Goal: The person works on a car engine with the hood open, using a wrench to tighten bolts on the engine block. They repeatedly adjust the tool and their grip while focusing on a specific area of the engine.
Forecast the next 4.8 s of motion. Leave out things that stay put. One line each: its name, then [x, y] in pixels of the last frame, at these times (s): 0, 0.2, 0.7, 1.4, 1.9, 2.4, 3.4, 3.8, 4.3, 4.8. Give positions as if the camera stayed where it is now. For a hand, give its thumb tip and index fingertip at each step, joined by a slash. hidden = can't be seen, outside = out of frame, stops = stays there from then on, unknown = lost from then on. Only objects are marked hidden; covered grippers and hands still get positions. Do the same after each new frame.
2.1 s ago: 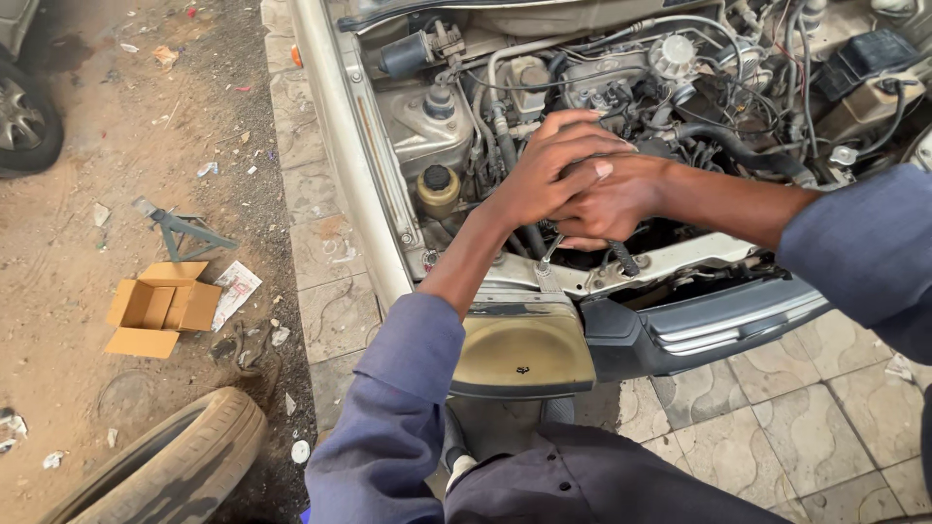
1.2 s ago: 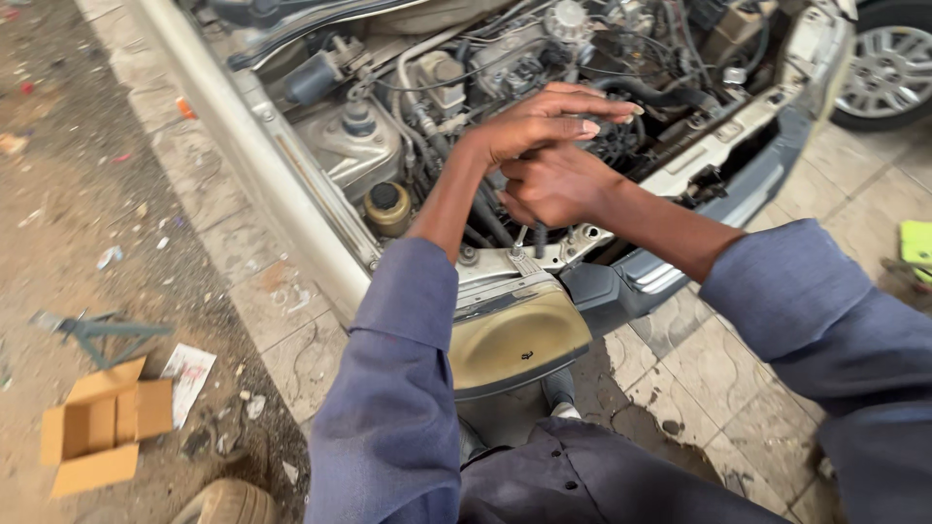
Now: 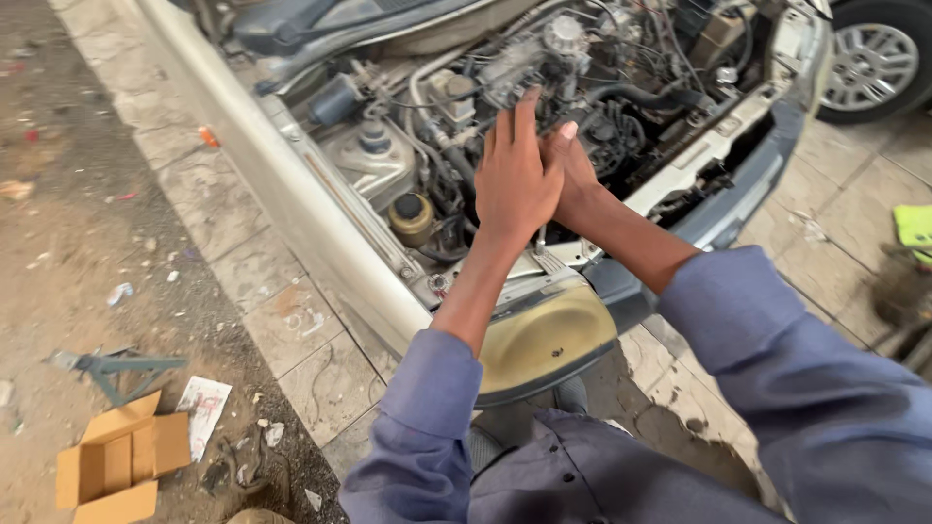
T-handle socket wrench with black grip: [545, 204] [547, 196] [569, 158] [599, 170] [595, 159] [524, 83] [404, 264] [408, 266] [365, 290] [404, 246]
left hand: [571, 132]/[536, 92] [577, 129]/[532, 89] [581, 181]/[560, 155] [596, 176]/[579, 151] [589, 176]/[580, 132] [531, 96]/[518, 90] [413, 248]/[407, 270] [413, 249]/[403, 273] [387, 262]/[370, 306] [416, 237]/[399, 249]
right hand: [514, 182]/[517, 159] [540, 186]/[536, 161] [579, 157]/[594, 147] [614, 159]/[629, 168] [607, 185]/[630, 174] [626, 205]/[621, 212] [572, 266]/[577, 258] [573, 263]/[579, 254] [584, 262]/[587, 260] [591, 260]/[590, 258]

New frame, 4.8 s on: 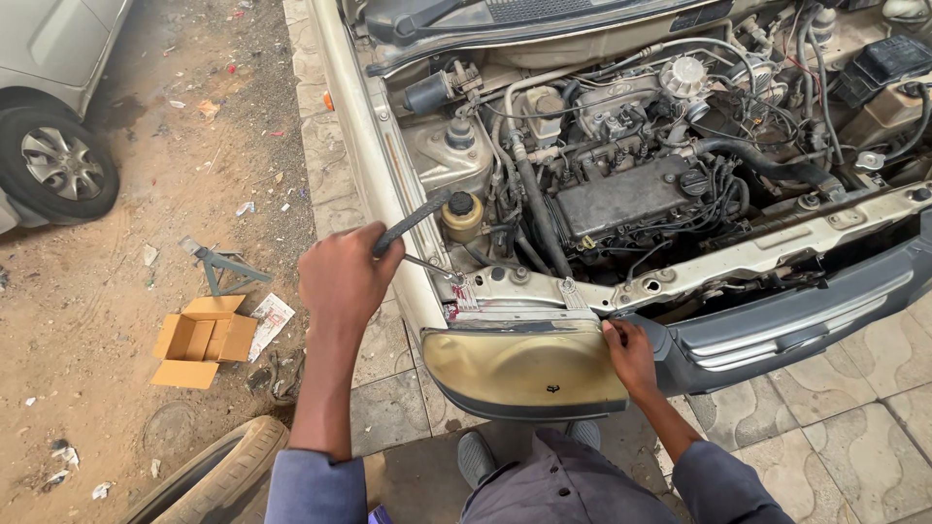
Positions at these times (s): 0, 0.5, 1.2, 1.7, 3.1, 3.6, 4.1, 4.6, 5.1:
T-handle socket wrench with black grip: [386, 245] [400, 237] [415, 228] [419, 227] [469, 211] [493, 231] [458, 234] [473, 247] [439, 259]
left hand: [398, 240]/[382, 246] [417, 236]/[399, 235] [429, 228]/[413, 227] [430, 228]/[415, 224] [469, 219]/[456, 210] [486, 241]/[472, 213] [406, 180]/[401, 173] [543, 204]/[502, 201] [535, 189]/[523, 163]
right hand: [600, 317]/[606, 315] [604, 318]/[607, 318] [606, 318]/[608, 317] [606, 319]/[608, 317] [613, 321]/[611, 315] [524, 251]/[514, 201] [492, 247]/[480, 221] [432, 344]/[434, 297] [379, 290]/[381, 298]

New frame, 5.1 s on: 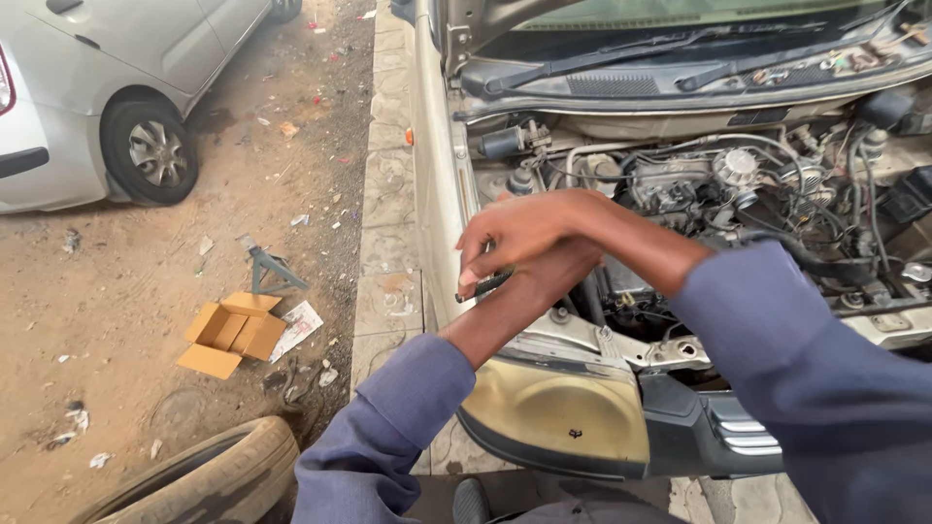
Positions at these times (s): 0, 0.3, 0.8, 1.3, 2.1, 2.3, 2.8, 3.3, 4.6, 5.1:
T-handle socket wrench with black grip: [510, 277] [503, 279] [520, 238] [511, 230] [503, 223] [509, 216] [518, 245] [493, 233] [528, 255] [555, 245]
left hand: [599, 235]/[591, 212] [608, 239]/[598, 217] [502, 248]/[502, 206] [545, 201]/[538, 202] [501, 144]/[520, 148] [505, 223]/[507, 223] [541, 279]/[536, 279] [463, 217]/[470, 231] [569, 278]/[573, 256] [520, 282]/[556, 269]
right hand: [470, 283]/[465, 294] [456, 302]/[452, 300] [557, 211]/[538, 191] [484, 284]/[465, 274] [499, 247]/[480, 234] [508, 226]/[483, 215] [510, 206]/[486, 195] [522, 265]/[512, 224] [473, 274]/[457, 285] [546, 210]/[550, 228]

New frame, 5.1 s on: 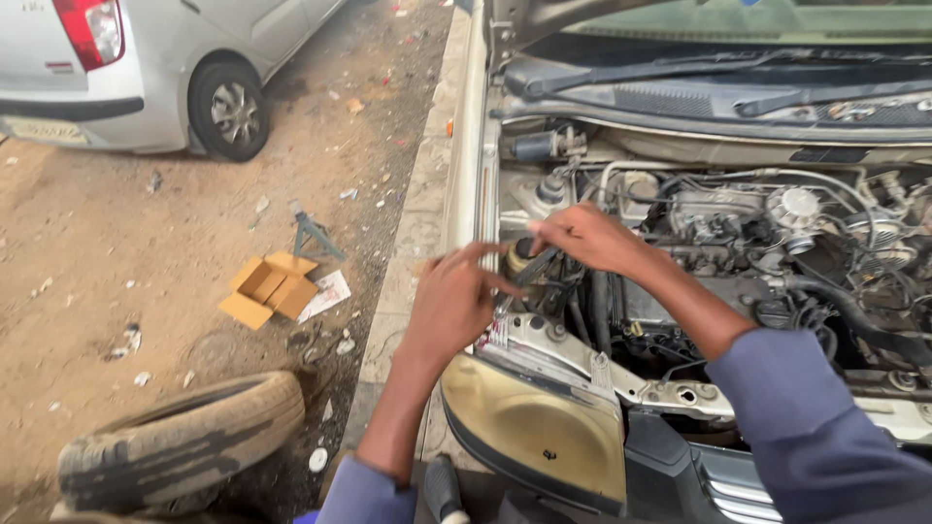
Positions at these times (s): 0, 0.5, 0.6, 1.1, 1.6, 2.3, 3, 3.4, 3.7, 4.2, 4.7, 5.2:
T-handle socket wrench with black grip: [533, 266] [535, 255] [531, 261] [508, 260] [523, 238] [523, 260] [522, 261] [524, 237] [525, 244] [532, 258] [536, 231] [519, 261]
left hand: [483, 300]/[523, 293] [538, 253]/[499, 264] [532, 248]/[491, 263] [525, 265]/[494, 234] [506, 256]/[513, 242] [529, 212]/[521, 197] [645, 256]/[655, 223] [649, 313]/[651, 272] [643, 296]/[645, 261] [644, 286]/[636, 272] [539, 275]/[572, 256] [538, 188]/[543, 153]
right hand: [535, 228]/[541, 247] [557, 230]/[564, 262] [549, 253]/[555, 276] [499, 340]/[530, 273] [531, 243]/[518, 191] [537, 291]/[556, 269] [434, 303]/[442, 290] [441, 226]/[465, 185] [524, 407]/[510, 393] [465, 255]/[470, 250] [511, 192]/[553, 212] [513, 335]/[540, 345]

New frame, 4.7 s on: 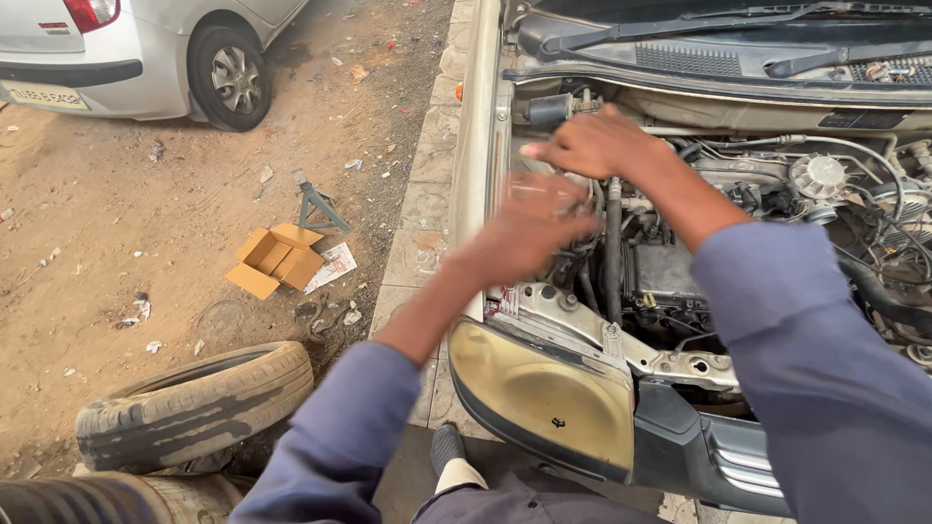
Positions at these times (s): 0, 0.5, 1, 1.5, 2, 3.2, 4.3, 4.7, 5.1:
T-handle socket wrench with black grip: [553, 196] [536, 227] [524, 200] [537, 205] [529, 222] [536, 199] [534, 196] [495, 194] [507, 208]
left hand: [558, 240]/[593, 221] [557, 148]/[563, 112] [625, 261]/[624, 218] [640, 261]/[633, 245] [620, 235]/[611, 222] [523, 203]/[548, 181] [643, 268]/[629, 233] [580, 233]/[580, 225] [597, 240]/[601, 222]
right hand: [528, 154]/[571, 176] [529, 302]/[556, 314] [417, 157]/[396, 164] [563, 373]/[546, 370] [455, 231]/[463, 227] [551, 178]/[545, 174] [477, 136]/[462, 134] [533, 355]/[507, 359] [435, 220]/[444, 216]

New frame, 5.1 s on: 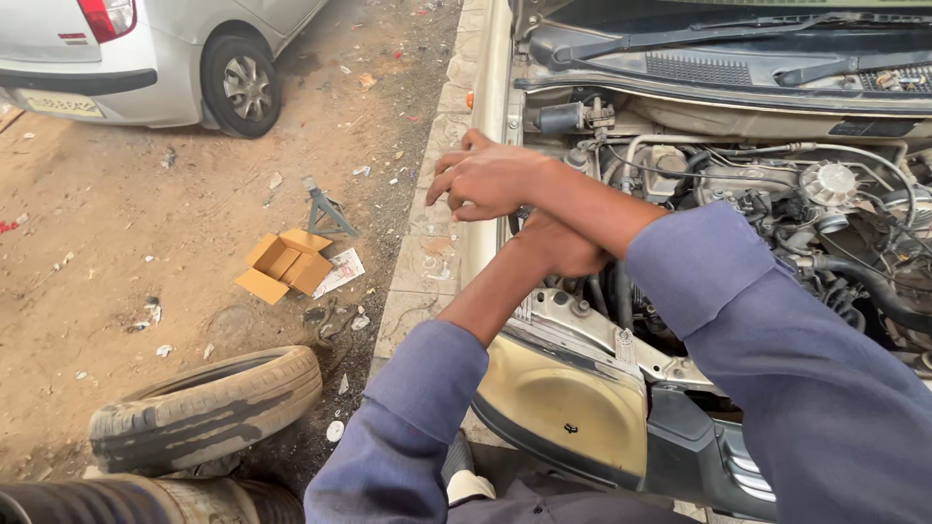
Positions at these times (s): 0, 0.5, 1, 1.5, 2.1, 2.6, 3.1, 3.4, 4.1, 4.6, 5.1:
T-handle socket wrench with black grip: [524, 215] [561, 196] [546, 208] [522, 227] [542, 199] [529, 224] [535, 196] [536, 189] [540, 236] [528, 190] [522, 194]
left hand: [613, 247]/[616, 229] [549, 236]/[617, 215] [516, 157]/[516, 111] [615, 182]/[578, 193] [637, 227]/[619, 233] [637, 228]/[624, 220] [594, 267]/[588, 251] [526, 210]/[551, 185] [616, 176]/[587, 135] [626, 249]/[586, 243] [607, 235]/[599, 226]
right hand: [455, 227]/[462, 223] [532, 151]/[563, 168] [564, 248]/[598, 264] [471, 259]/[452, 251] [477, 351]/[480, 339] [461, 233]/[451, 231] [488, 166]/[507, 168] [533, 144]/[563, 172] [483, 285]/[475, 301] [460, 137]/[438, 149] [569, 278]/[539, 281]

